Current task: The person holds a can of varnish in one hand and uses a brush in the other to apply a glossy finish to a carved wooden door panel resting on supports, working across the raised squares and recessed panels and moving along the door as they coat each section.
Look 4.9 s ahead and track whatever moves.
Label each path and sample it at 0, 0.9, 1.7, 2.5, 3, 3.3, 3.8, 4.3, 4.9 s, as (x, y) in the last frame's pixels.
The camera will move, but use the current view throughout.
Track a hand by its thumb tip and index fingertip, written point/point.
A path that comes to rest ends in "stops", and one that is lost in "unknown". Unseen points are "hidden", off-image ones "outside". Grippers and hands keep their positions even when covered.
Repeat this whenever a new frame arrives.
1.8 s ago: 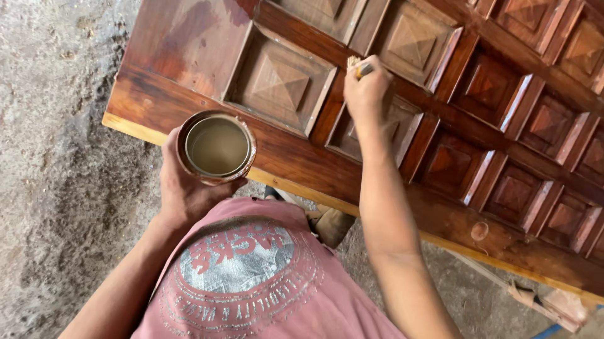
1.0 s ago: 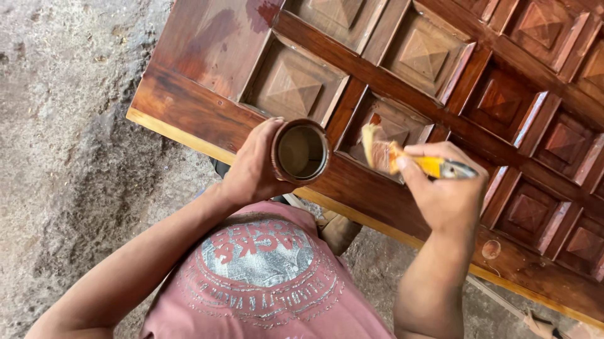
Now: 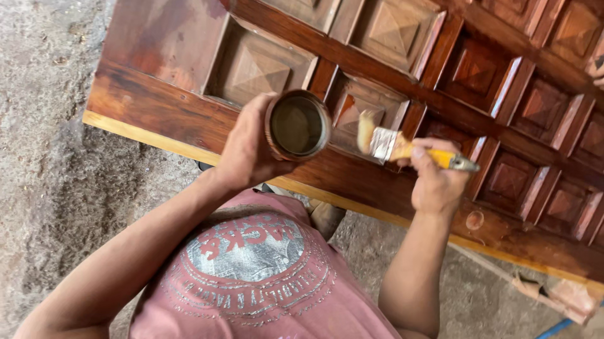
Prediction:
orange varnish can: (297, 126) (223, 143) (213, 140) (220, 140) (219, 138) (226, 140) (220, 141) stops
yellow-handled paintbrush: (411, 151) (405, 105) (408, 109) (388, 69) (348, 100) (334, 128) (357, 144) (371, 160) (337, 118)
left hand: (297, 161)/(273, 95) (245, 177)/(197, 117) (238, 175)/(182, 115) (241, 174)/(189, 114) (242, 171)/(193, 113) (247, 176)/(197, 117) (241, 177)/(189, 118) (243, 173)/(192, 113) (241, 174)/(191, 121)
right hand: (419, 150)/(421, 143) (397, 105)/(396, 100) (400, 102)/(402, 102) (377, 75)/(376, 72) (343, 105)/(341, 103) (332, 136)/(329, 130) (343, 144)/(343, 141) (369, 160)/(366, 162) (331, 127)/(330, 122)

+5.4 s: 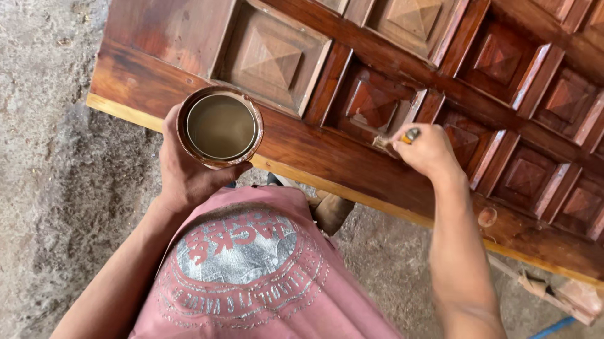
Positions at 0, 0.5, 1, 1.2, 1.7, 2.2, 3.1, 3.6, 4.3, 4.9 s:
orange varnish can: (220, 128) (228, 126) (237, 130) (242, 132) (227, 129) (229, 125) (241, 125) (243, 128) (217, 124) (165, 116)
yellow-handled paintbrush: (398, 139) (366, 137) (368, 98) (347, 83) (329, 86) (401, 137) (401, 118) (400, 111) (432, 67) (310, 91)
left hand: (247, 164)/(189, 103) (251, 162)/(196, 100) (260, 167)/(212, 105) (264, 167)/(216, 107) (252, 163)/(201, 106) (252, 163)/(198, 99) (259, 161)/(212, 99) (263, 165)/(213, 101) (244, 161)/(186, 100) (207, 145)/(124, 95)
right hand: (377, 142)/(376, 137) (367, 136)/(368, 136) (365, 94)/(361, 106) (348, 85)/(350, 86) (338, 80)/(341, 84) (404, 124)/(405, 128) (389, 131)/(396, 133) (406, 100)/(406, 100) (430, 59)/(428, 59) (300, 91)/(305, 89)

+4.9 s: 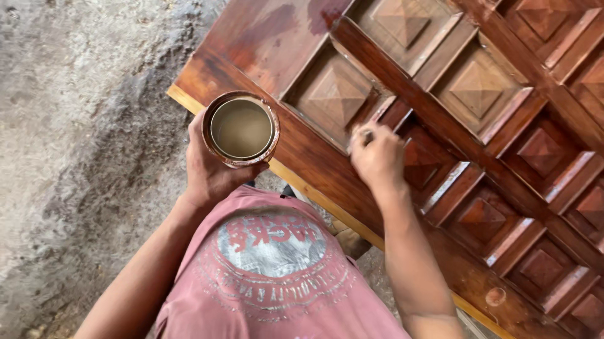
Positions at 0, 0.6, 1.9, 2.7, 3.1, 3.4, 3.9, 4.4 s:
orange varnish can: (241, 130) (185, 82) (245, 101) (200, 64) (182, 57) (186, 58) (184, 55) (183, 49)
yellow-handled paintbrush: (363, 137) (310, 149) (248, 103) (326, 82) (342, 70) (386, 109) (329, 79) (268, 106)
left hand: (265, 163)/(215, 105) (208, 121)/(155, 53) (231, 136)/(234, 61) (193, 103)/(180, 19) (186, 98)/(157, 8) (191, 100)/(165, 15) (192, 93)/(166, 13) (194, 91)/(158, 5)
right hand: (354, 135)/(359, 134) (303, 147)/(305, 139) (241, 99)/(250, 91) (320, 87)/(322, 75) (338, 75)/(338, 63) (371, 102)/(371, 101) (331, 79)/(334, 72) (273, 90)/(270, 96)

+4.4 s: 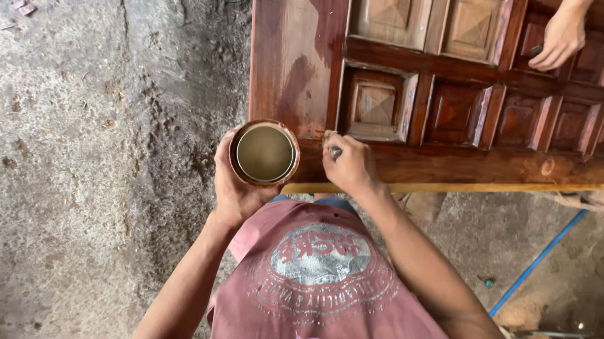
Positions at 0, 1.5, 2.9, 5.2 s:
orange varnish can: (264, 153) (273, 167) (244, 158) (235, 137)
yellow-handled paintbrush: (333, 147) (398, 129) (334, 137) outside
left hand: (287, 178)/(229, 135) (295, 194)/(242, 148) (276, 174)/(208, 147) (260, 163)/(192, 120)
right hand: (328, 131)/(329, 137) (394, 128)/(396, 121) (336, 136)/(334, 138) outside

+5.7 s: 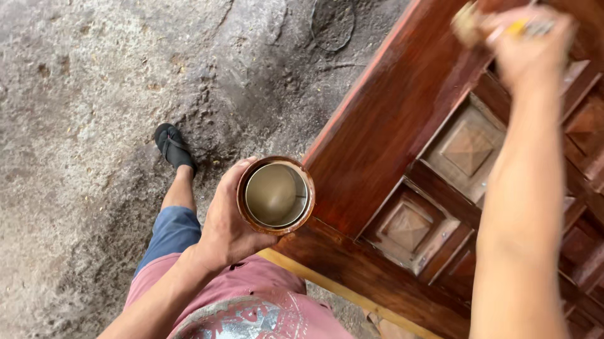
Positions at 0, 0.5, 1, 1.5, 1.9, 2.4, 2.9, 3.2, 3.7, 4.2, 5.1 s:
orange varnish can: (276, 195) (275, 186) (290, 205) (299, 228) (303, 238) (292, 238) (299, 244) (276, 238) (201, 144) (125, 17) (395, 78)
yellow-handled paintbrush: (505, 27) (380, 242) (496, 67) (392, 221) (364, 242) (420, 266) (382, 238) (441, 255) (391, 202) (308, 288) (387, 279)
left hand: (278, 233)/(247, 164) (283, 220)/(250, 154) (301, 244)/(273, 172) (315, 267)/(291, 202) (315, 277)/(294, 223) (303, 279)/(278, 227) (311, 287)/(283, 229) (295, 274)/(258, 223) (205, 189)/(171, 101) (116, 80)/outside (360, 106)/(438, 38)
right hand: (485, 28)/(495, 24) (380, 243)/(380, 246) (498, 52)/(509, 56) (400, 208)/(397, 210) (372, 240)/(372, 236) (408, 269)/(404, 263) (391, 242)/(390, 236) (440, 248)/(441, 249) (381, 203)/(387, 198) (305, 282)/(311, 283) (391, 268)/(389, 268)

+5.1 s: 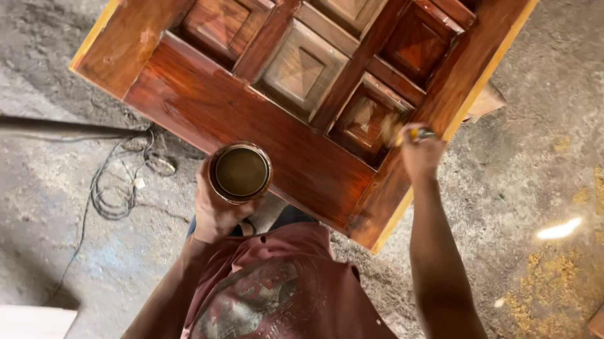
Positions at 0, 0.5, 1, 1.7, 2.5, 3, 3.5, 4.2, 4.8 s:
orange varnish can: (240, 173) (249, 150) (277, 132) (258, 24) outside outside stops
yellow-handled paintbrush: (408, 133) (390, 171) (283, 136) (338, 126) (373, 190) (374, 110) (356, 116) outside outside
left hand: (261, 199)/(211, 156) (257, 179)/(232, 122) (277, 157)/(263, 101) (273, 59)/outside (299, 17)/outside (271, 36)/(241, 14) (272, 35)/(243, 9) (277, 36)/(246, 13) (278, 38)/(249, 16)
right hand: (398, 128)/(398, 129) (387, 163)/(389, 166) (270, 126)/(278, 125) (353, 133)/(349, 128) (388, 199)/(381, 190) (364, 113)/(366, 112) (354, 113)/(357, 107) outside outside

